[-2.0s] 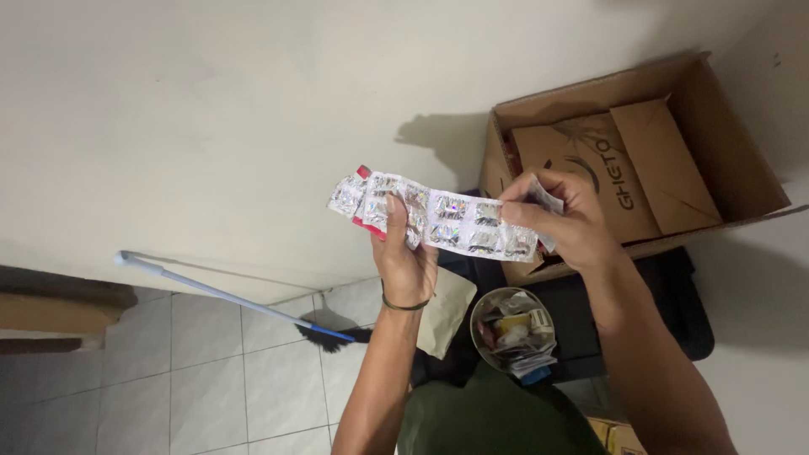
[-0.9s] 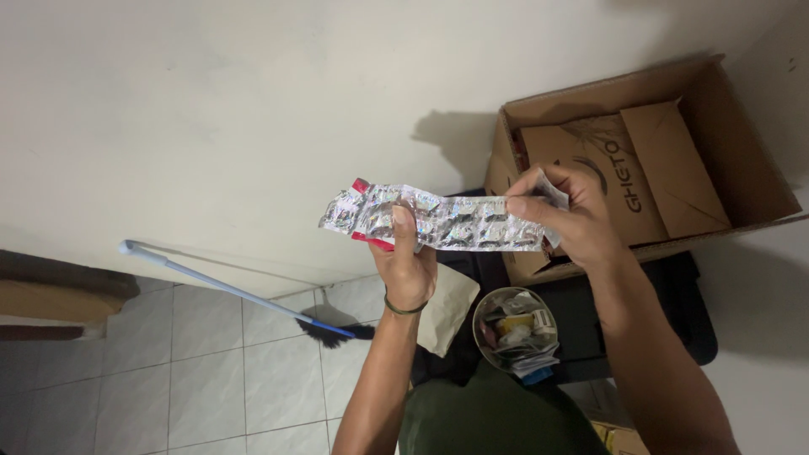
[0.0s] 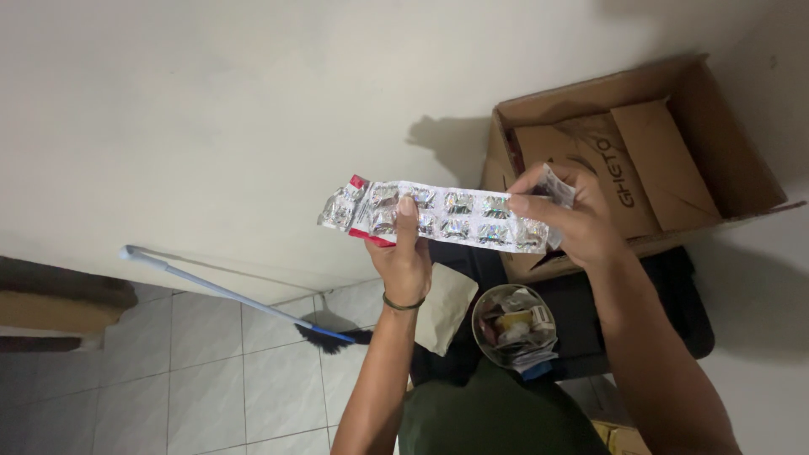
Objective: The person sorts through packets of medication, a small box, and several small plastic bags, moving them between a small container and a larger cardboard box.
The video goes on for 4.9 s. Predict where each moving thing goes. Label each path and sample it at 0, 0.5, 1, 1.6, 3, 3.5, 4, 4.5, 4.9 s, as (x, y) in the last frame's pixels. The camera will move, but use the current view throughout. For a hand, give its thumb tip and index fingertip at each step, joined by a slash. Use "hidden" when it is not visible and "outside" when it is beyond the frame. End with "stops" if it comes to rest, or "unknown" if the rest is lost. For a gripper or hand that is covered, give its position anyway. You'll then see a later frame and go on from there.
long silver foil pill strip: (455, 216) (463, 179) (452, 199) (457, 199) (470, 202) (690, 191) (601, 288) (587, 281) (587, 281)
red and white medicine packet: (353, 214) (376, 213) (369, 228) (373, 223) (406, 222) (496, 225) (583, 259) (607, 260) (715, 253)
pink pill strip: (555, 190) (566, 184) (567, 189) (573, 188) (543, 210) (719, 256) (629, 311) (722, 288) (774, 273)
left hand: (406, 206)/(401, 194) (403, 209)/(415, 195) (423, 213)/(423, 195) (426, 213)/(425, 193) (461, 219)/(458, 206) (465, 205)/(547, 237) (579, 239)/(634, 271) (601, 232)/(658, 273) (561, 223)/(574, 243)
right hand: (519, 199)/(515, 196) (527, 182)/(527, 179) (520, 194)/(522, 186) (525, 194)/(525, 186) (513, 224)/(494, 181) (720, 214)/(718, 197) (623, 300)/(624, 305) (706, 269)/(720, 248) (738, 257)/(739, 265)

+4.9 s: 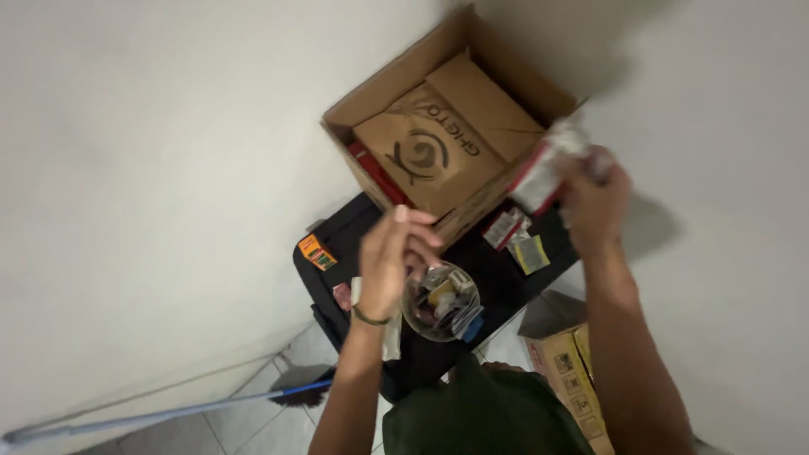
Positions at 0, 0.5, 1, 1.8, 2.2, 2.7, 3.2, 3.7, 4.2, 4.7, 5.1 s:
red and white medicine packet: (546, 171) (514, 228) (491, 249) stops
pink pill strip: (597, 164) (547, 208) (483, 189) (536, 151) (522, 224) (493, 258) stops
white paper napkin: (383, 326) (386, 311) (356, 297) (295, 309) (328, 289) (314, 304) (331, 324) (356, 331) stops
left hand: (398, 213)/(427, 221) (400, 317)/(344, 298) (358, 298)/(344, 295) (285, 305)/(310, 269) (331, 278)/(353, 260) (302, 298)/(322, 315) (357, 309)/(328, 304) (412, 304)/(403, 293) (409, 318)/(402, 307) (420, 338)/(416, 325) (412, 339)/(408, 329)
right hand: (564, 165)/(570, 171) (526, 208)/(543, 201) (470, 166)/(452, 149) (536, 145)/(541, 135) (532, 209)/(543, 204) (466, 209)/(478, 170) (380, 285)/(374, 281) (438, 283)/(436, 279) (451, 283)/(440, 282) (445, 318)/(437, 312) (447, 326)/(443, 321)

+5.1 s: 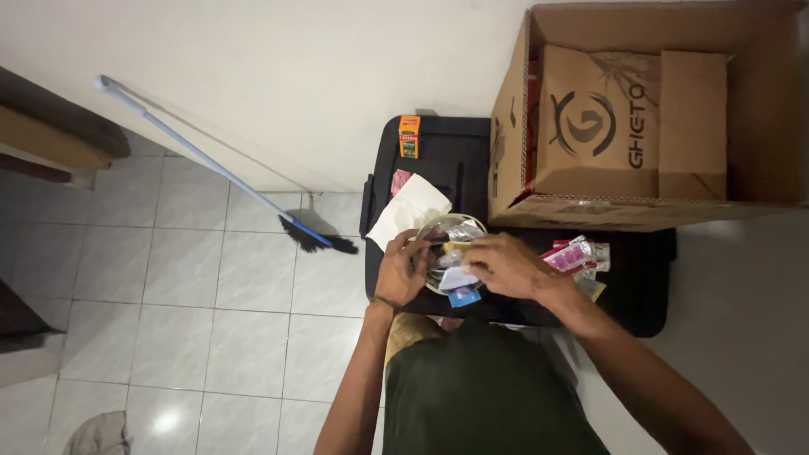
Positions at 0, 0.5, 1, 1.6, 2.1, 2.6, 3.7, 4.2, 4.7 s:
folded white paper: (459, 276) (445, 229) (454, 217) (484, 213) (615, 104) (623, 96) stops
translucent plastic bag: hidden hidden hidden hidden (471, 225) (458, 233) (427, 211) (442, 197) (419, 156)
light blue sachet: hidden hidden hidden hidden hidden hidden (435, 227) (456, 213) (405, 183)
left hand: (423, 254)/(426, 243) (437, 253)/(421, 204) (469, 256)/(430, 204) (515, 266)/(474, 171) (450, 203)/(449, 197) (452, 253)/(453, 247) (417, 195)/(442, 186) (433, 227)/(440, 204) (361, 165)/(392, 166)
right hand: (466, 269)/(466, 262) (467, 218)/(466, 198) (469, 241)/(469, 182) (503, 211)/(489, 186) (602, 123)/(670, 62) (521, 206)/(519, 184) (444, 254)/(446, 219) (483, 179)/(481, 173) (495, 129)/(503, 102)

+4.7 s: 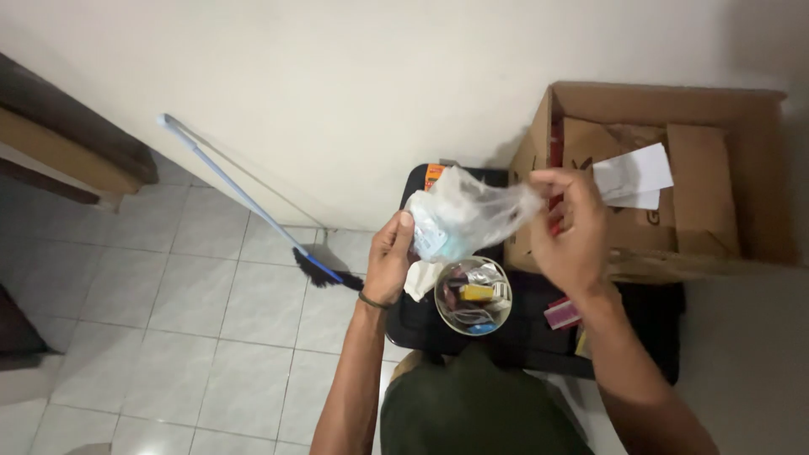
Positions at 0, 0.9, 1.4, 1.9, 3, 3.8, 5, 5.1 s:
translucent plastic bag: (463, 215) (448, 222) (437, 214) (430, 221) (420, 222) (425, 263) (408, 245) (409, 245)
light blue sachet: (445, 236) (443, 232) (422, 220) (431, 224) (432, 231) (420, 194) (404, 181) (404, 181)
left hand: (406, 217)/(431, 220) (427, 222)/(440, 198) (398, 204)/(414, 197) (413, 211)/(418, 204) (411, 209)/(421, 209) (403, 204)/(424, 213) (379, 183)/(393, 200) (379, 185)/(395, 197)
right hand: (531, 198)/(538, 178) (467, 216)/(472, 222) (487, 211)/(498, 209) (448, 234)/(455, 218) (433, 233)/(433, 207) (429, 200)/(428, 192) (434, 188)/(437, 174) (434, 184)/(436, 173)

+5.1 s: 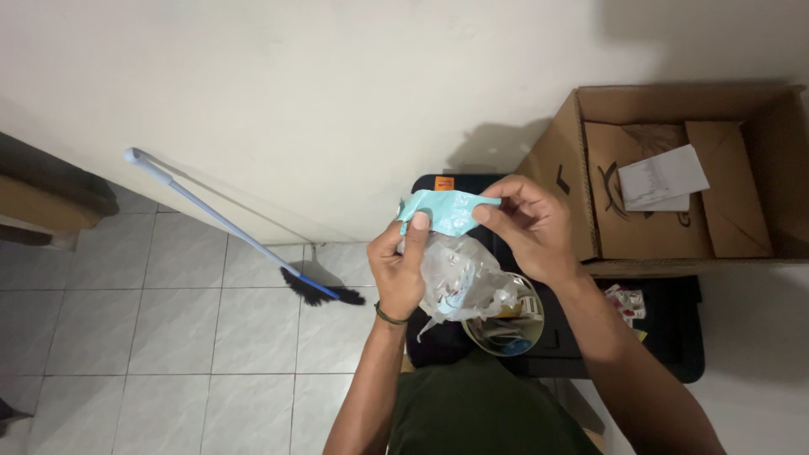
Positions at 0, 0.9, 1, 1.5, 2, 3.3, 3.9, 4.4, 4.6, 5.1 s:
left hand: (422, 218)/(436, 226) (426, 220)/(436, 225) (432, 223)/(437, 224) (439, 229)/(442, 222) (394, 219)/(433, 234) (400, 220)/(418, 257) (406, 225)/(435, 218) (394, 225)/(433, 213) (391, 225)/(432, 211) (411, 218)/(419, 195)
right hand: (481, 212)/(482, 200) (485, 198)/(487, 195) stops

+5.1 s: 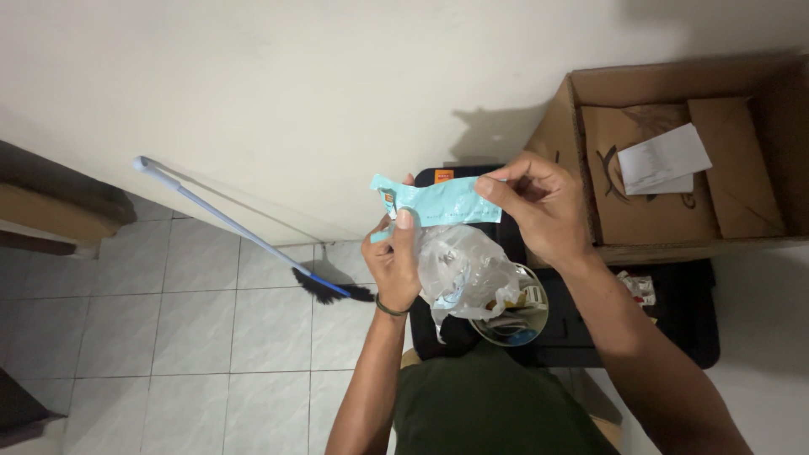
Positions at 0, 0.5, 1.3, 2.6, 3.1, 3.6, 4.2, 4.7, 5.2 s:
translucent plastic bag: (465, 273) (464, 273) (464, 271) (597, 318) (628, 314) (626, 302) (629, 278) (609, 274) (566, 263)
light blue sachet: (441, 201) (440, 204) (446, 201) (602, 280) hidden hidden (587, 292) stops
left hand: (405, 212)/(414, 189) (405, 211)/(416, 188) (406, 210)/(428, 204) (574, 290)/(582, 288) (594, 284)/(608, 274) (584, 270)/(602, 266) (554, 277)/(572, 250) (586, 277)/(583, 256) (556, 270)/(556, 245)
right hand: (484, 185)/(490, 188) (487, 189)/(492, 191) (490, 191)/(491, 185) (629, 303)/(623, 291) (663, 308)/(656, 301) (655, 310)/(657, 279) (700, 250)/(726, 217) (662, 214)/(672, 186) (598, 199)/(609, 171)

